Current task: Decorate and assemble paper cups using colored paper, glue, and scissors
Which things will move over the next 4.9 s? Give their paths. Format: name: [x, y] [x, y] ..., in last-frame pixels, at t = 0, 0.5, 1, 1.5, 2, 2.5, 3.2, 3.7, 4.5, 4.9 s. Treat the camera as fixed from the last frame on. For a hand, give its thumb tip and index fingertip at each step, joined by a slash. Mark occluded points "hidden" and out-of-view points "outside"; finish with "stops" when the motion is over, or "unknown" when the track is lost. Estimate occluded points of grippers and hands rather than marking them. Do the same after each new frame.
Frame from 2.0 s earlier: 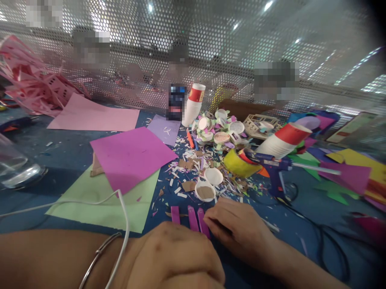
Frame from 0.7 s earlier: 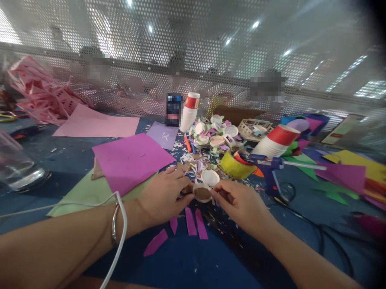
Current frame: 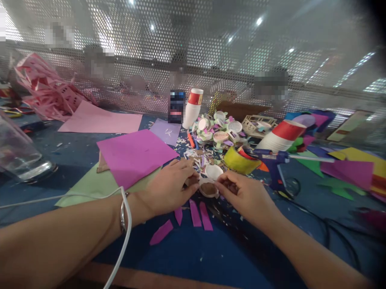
blue hot glue gun: [273, 161] [273, 161] [273, 161] [273, 161] [273, 161] [273, 161] [273, 161] [279, 161] [291, 161] [266, 176]
brown cardboard disc: [209, 189] [210, 192] [207, 200] [210, 204] [210, 201] [209, 202] [209, 203] [209, 204] [200, 174] [196, 168]
white paper cup bottom: [207, 185] [206, 185] [203, 181] [196, 177] [195, 179] stops
left hand: [198, 185]/[198, 183] [202, 181]/[203, 181] [202, 179]/[207, 173] [195, 176]/[199, 166] [208, 207]/[209, 190] [207, 217]/[212, 222] [199, 202]/[207, 190] [208, 211]/[215, 198] [203, 175]/[200, 168] [196, 169]/[193, 160]
right hand: [216, 184]/[218, 189] [217, 186]/[216, 186] [212, 185]/[210, 184] [209, 193]/[208, 191] [212, 194]/[210, 193] [265, 166]/[264, 165] [272, 168]/[285, 175] unknown

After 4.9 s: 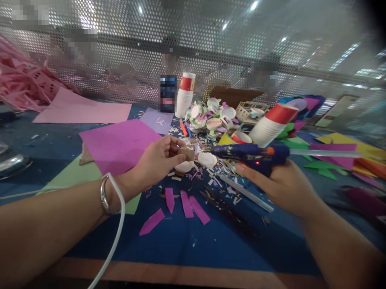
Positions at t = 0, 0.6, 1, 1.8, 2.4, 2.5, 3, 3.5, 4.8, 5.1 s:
blue hot glue gun: [259, 157] [248, 162] [248, 162] [247, 164] [248, 164] [248, 164] [248, 164] [270, 146] [266, 144] [263, 146]
left hand: [188, 155]/[185, 146] [190, 159]/[190, 150] [189, 160]/[188, 151] [195, 159]/[189, 156] [195, 160]/[190, 155] [195, 160]/[190, 154] [195, 158]/[190, 149] [191, 158]/[187, 150] [187, 159]/[187, 151] [186, 157]/[184, 151]
right hand: [238, 165]/[235, 166] [231, 170]/[237, 182] [232, 171]/[236, 181] [231, 173]/[229, 177] [232, 172]/[232, 178] [233, 173]/[232, 180] [235, 173]/[237, 183] [251, 155]/[264, 171] [267, 147]/[274, 149] [266, 150]/[271, 155]

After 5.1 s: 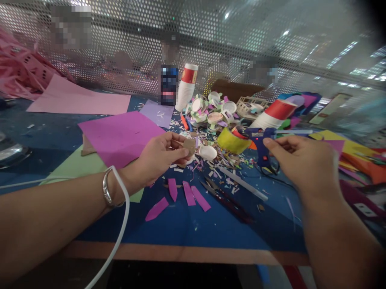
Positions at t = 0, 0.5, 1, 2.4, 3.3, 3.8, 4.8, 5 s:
purple paper strip: [200, 198] [199, 197] [210, 188] [202, 163] [207, 164] [207, 164] [212, 165] [207, 163]
left hand: [190, 150]/[187, 143] [188, 150]/[187, 144] [192, 154]/[189, 144] [204, 163]/[195, 159] [203, 167]/[199, 161] [202, 168]/[197, 164] [210, 154]/[204, 150] [205, 156]/[203, 150]
right hand: [265, 143]/[269, 148] [200, 202]/[192, 187] [205, 185]/[208, 182] [207, 159]/[211, 160] [200, 168]/[201, 167] [200, 162]/[202, 168] [206, 168]/[206, 158] [204, 165]/[203, 156]

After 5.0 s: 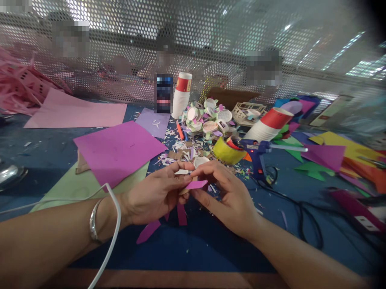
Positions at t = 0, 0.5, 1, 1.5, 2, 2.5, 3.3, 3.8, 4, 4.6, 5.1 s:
blue hot glue gun: [256, 150] [256, 150] [256, 150] [256, 150] [256, 148] [280, 153] [245, 182] [243, 185] [242, 185] [242, 186] [290, 147]
brown cardboard disc: hidden [187, 183] [185, 179] [178, 165] [180, 165] [180, 164] [184, 170] [184, 171] [184, 171] [183, 170] [183, 166]
purple paper strip: [197, 185] [191, 173] [177, 166] [166, 155] [169, 156] [169, 155] [174, 159] [174, 160] [174, 160] [173, 159] [171, 157]
left hand: [195, 177]/[193, 169] [184, 167]/[189, 172] [192, 176]/[187, 176] [181, 161]/[174, 164] [180, 163]/[174, 168] [178, 160]/[176, 166] [184, 168]/[185, 169] [186, 168]/[185, 170] [186, 169]/[185, 171] [186, 168]/[182, 171] [184, 164]/[182, 169]
right hand: [193, 187]/[193, 178] [198, 182]/[197, 184] [209, 173]/[209, 172] [264, 171]/[267, 167] [243, 158]/[251, 167] [262, 162]/[273, 189] [233, 196]/[234, 208] [231, 196]/[235, 211] [231, 195]/[235, 213] [231, 196]/[240, 214] [273, 163]/[287, 176]

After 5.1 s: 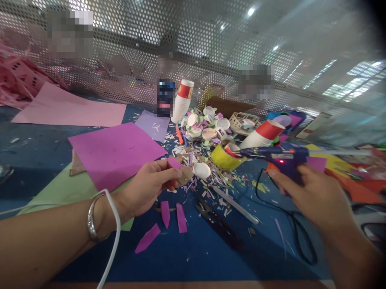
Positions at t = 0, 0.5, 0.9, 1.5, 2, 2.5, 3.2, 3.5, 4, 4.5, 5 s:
blue hot glue gun: [285, 158] [252, 151] [254, 160] stops
brown cardboard disc: [186, 173] [181, 168] [180, 166] [179, 166] [178, 166] [182, 172] [184, 179] [188, 184] stops
purple paper strip: [174, 163] [169, 160] [168, 159] [167, 158] [166, 157] [170, 185] [175, 196] [177, 195] [178, 194] [179, 195] [176, 196]
purple paper strip: [165, 214] [165, 214] [165, 214] [165, 219] [172, 215] [200, 166] [194, 170] stops
left hand: [187, 171]/[185, 175] [181, 165]/[177, 172] [179, 165]/[176, 170] [177, 165]/[169, 171] [179, 164]/[172, 168] [184, 173]/[172, 173] [192, 184]/[177, 182] [194, 179]/[184, 182] [192, 177]/[182, 183] [189, 173]/[185, 183] [191, 177]/[188, 185]
right hand: [268, 172]/[281, 185] [254, 158]/[258, 157] [259, 175]/[292, 158] [170, 217]/[152, 208] [182, 210]/[174, 213] [197, 169]/[196, 170] [193, 170]/[191, 174] [192, 171]/[191, 176] [192, 174]/[191, 177] [192, 175]/[193, 179] [191, 176]/[192, 182]

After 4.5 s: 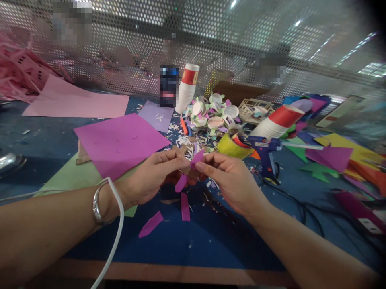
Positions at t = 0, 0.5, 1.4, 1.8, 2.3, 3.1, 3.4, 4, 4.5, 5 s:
brown cardboard disc: [191, 171] [189, 173] [189, 170] [189, 169] [202, 153] [191, 159] [190, 161] [187, 157] [187, 157] [180, 155]
white paper cup bottom: [186, 167] [186, 167] [186, 167] [184, 166] [183, 164] [183, 159] [183, 162] [181, 154] [183, 154] [178, 153]
white paper cup bottom: [206, 161] [206, 161] [206, 161] [206, 161] [206, 161] [206, 161] [206, 161] [206, 161] [204, 160] [199, 170]
purple paper strip: [181, 183] [179, 184] [180, 170] [181, 163] [191, 146] [181, 153] [180, 155] [175, 151] [175, 151] [168, 147]
purple paper strip: [197, 158] [197, 159] [201, 177] [203, 180] [212, 162] [204, 168] [201, 171] [195, 169] [194, 169] [186, 167]
left hand: [192, 161]/[188, 171] [194, 165]/[191, 173] [187, 169]/[189, 169] [183, 167]/[195, 164] [188, 179]/[184, 153] [191, 172]/[181, 149] [194, 174]/[183, 150] [188, 161]/[180, 146] [189, 160]/[183, 153] [184, 151]/[179, 143]
right hand: [195, 163]/[197, 168] [194, 164]/[196, 171] [196, 166]/[194, 163] [198, 167]/[197, 161] [210, 152]/[211, 149] [199, 158]/[202, 154] [196, 162]/[200, 157] [208, 153]/[211, 149] [202, 165]/[206, 167] [200, 168]/[205, 173]

